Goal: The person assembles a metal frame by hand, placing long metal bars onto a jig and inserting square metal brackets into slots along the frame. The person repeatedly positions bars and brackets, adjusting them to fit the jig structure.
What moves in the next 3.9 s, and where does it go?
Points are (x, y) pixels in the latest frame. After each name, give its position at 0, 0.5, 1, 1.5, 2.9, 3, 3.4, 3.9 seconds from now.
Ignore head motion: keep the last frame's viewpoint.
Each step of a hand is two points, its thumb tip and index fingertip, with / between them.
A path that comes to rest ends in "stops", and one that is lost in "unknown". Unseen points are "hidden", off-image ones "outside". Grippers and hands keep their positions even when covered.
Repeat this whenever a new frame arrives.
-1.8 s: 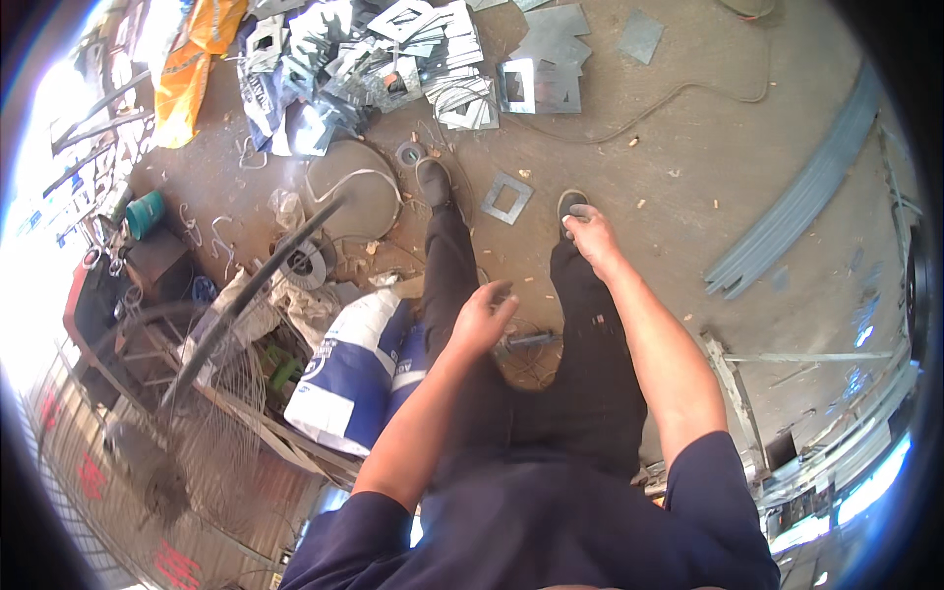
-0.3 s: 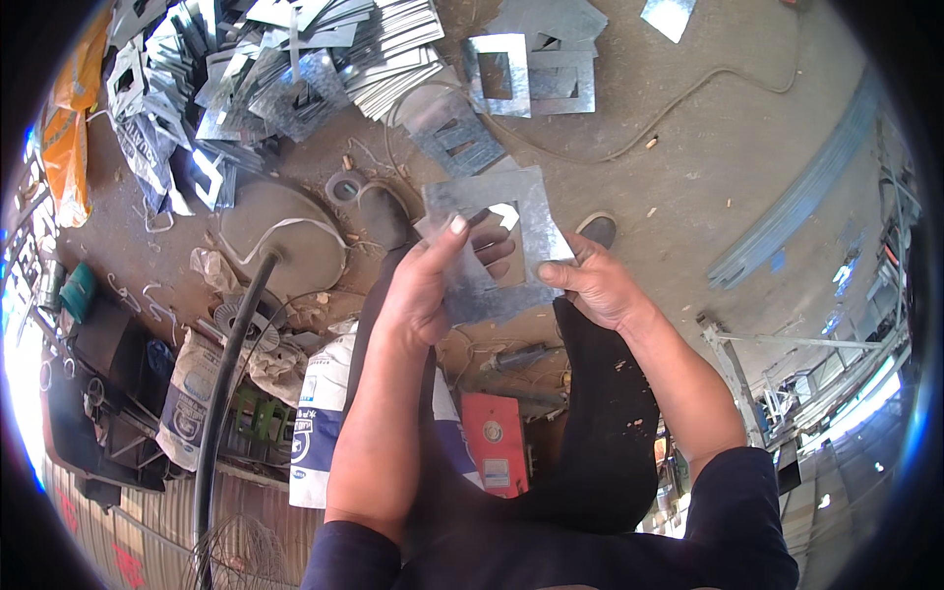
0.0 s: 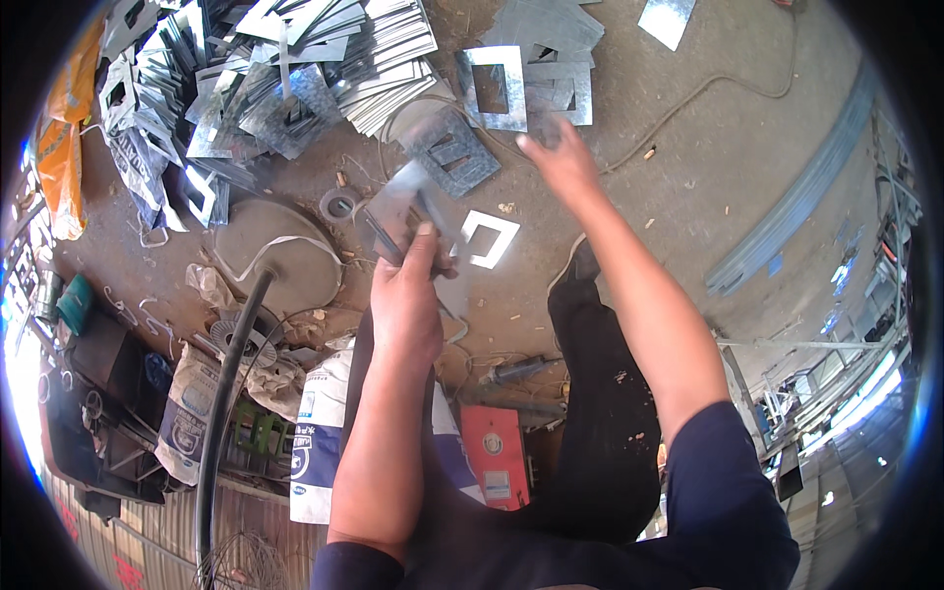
stack of square metal brackets: (413, 224) (435, 208) (431, 203) (441, 222) outside (714, 584) (716, 541) (737, 504)
bunch of square metal plates with cutouts: (534, 88) (545, 83) (540, 78) (615, 182) outside outside (696, 550) hidden
left hand: (428, 227)/(439, 232) (444, 222)/(456, 226) (448, 221)/(456, 226) (445, 227)/(462, 224) outside outside/(716, 581) (720, 547)/(722, 540) (741, 505)/(745, 496)
right hand: (522, 140)/(544, 121) (564, 97)/(586, 90) (557, 90)/(567, 94) (633, 213)/(618, 192) (667, 589)/(675, 571) (669, 578)/(675, 566) (679, 545)/(682, 535) (696, 524)/(699, 520)

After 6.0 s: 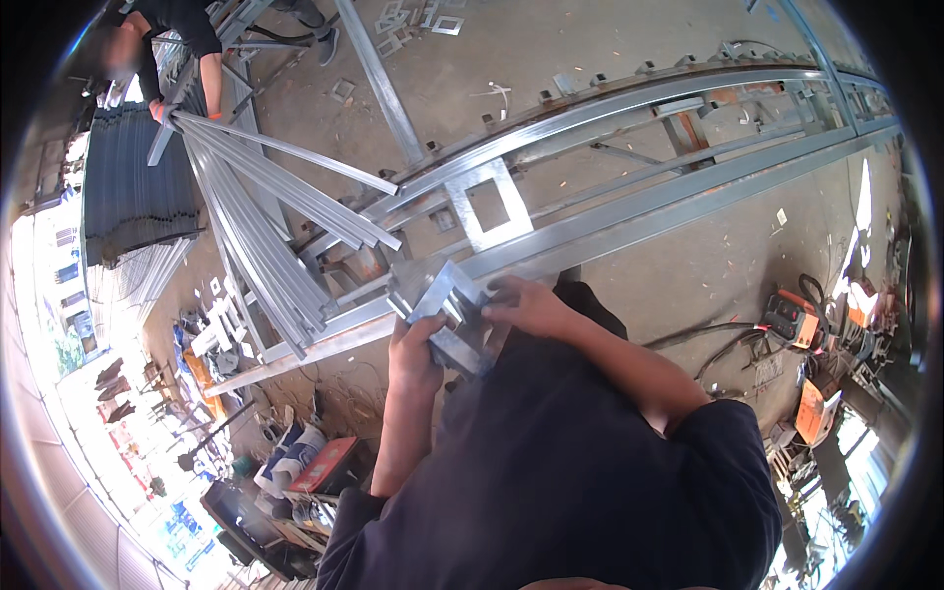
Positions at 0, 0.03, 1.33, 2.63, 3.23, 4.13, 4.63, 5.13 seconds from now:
stack of square metal brackets: (440, 313) (451, 312) (657, 224) (841, 142) (879, 140) hidden hidden hidden
square metal bracket: (488, 204) (488, 204) (666, 146) (803, 110) stops
left hand: (434, 315)/(430, 293) (447, 309)/(444, 290) (648, 206)/(642, 209) (845, 141)/(834, 132) (883, 145)/(877, 140) unknown
right hand: (487, 302)/(496, 281) (495, 306)/(504, 288) (696, 156)/(702, 139) (870, 159)/(869, 157) unknown

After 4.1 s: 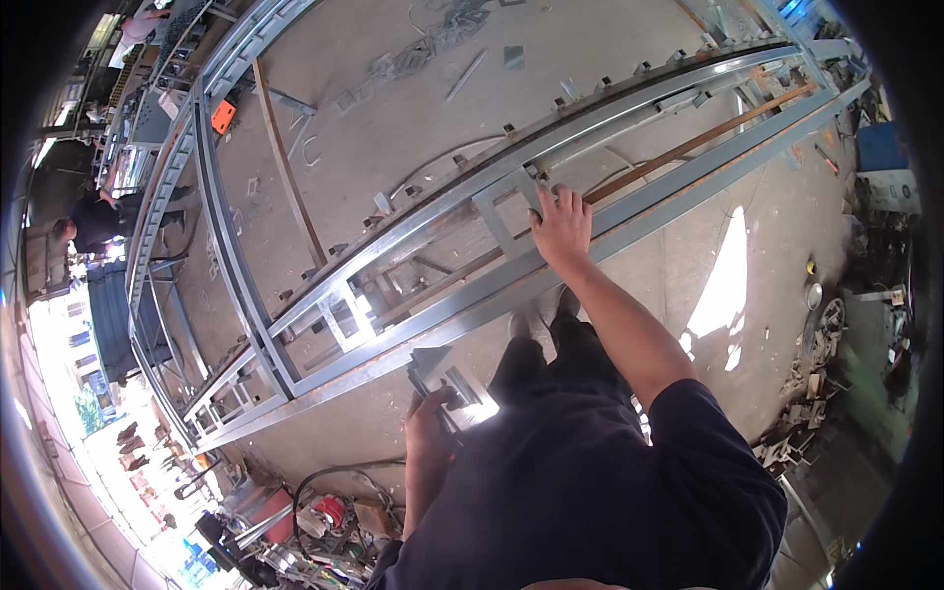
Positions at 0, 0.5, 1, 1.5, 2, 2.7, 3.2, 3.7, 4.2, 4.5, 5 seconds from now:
stack of square metal brackets: (451, 392) (465, 367) (458, 340) (489, 337) (525, 331) (530, 325) (530, 339) (519, 307) (608, 233) (678, 209) (705, 211)
square metal bracket: hidden hidden hidden hidden hidden hidden hidden hidden (634, 196) (685, 126) (674, 127)
long curved metal bar: (509, 162) (509, 162) (510, 176) (499, 182) (492, 184) (495, 167) stops
left hand: (441, 391)/(442, 381) (468, 371)/(468, 360) (464, 350)/(462, 343) (493, 344)/(489, 336) (531, 338)/(520, 327) (538, 333)/(528, 318) (535, 345)/(525, 333) (528, 316)/(518, 297) (623, 229)/(599, 211) (678, 204)/(661, 192) (708, 210)/(695, 202)
right hand: (533, 215)/(541, 187) (536, 233)/(531, 195) (524, 176)/(516, 152) (521, 175)/(513, 154) (606, 98)/(616, 102) (547, 225)/(538, 201) (536, 238)/(538, 224) (549, 301)/(545, 288) (650, 185)/(651, 170) (692, 127)/(697, 116) (686, 137)/(690, 126)

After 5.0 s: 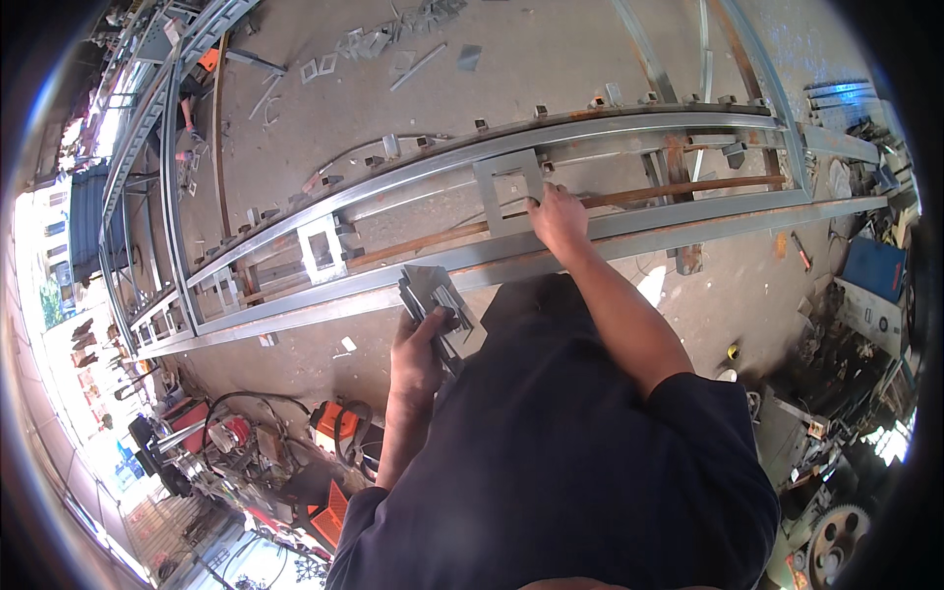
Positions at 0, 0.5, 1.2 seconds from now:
stack of square metal brackets: (440, 310) (448, 287) (557, 273)
left hand: (436, 312)/(439, 297) (454, 301)/(460, 284) (558, 269)/(551, 251)
right hand: (529, 205)/(548, 192) (477, 289)/(484, 282) (707, 168)/(719, 162)

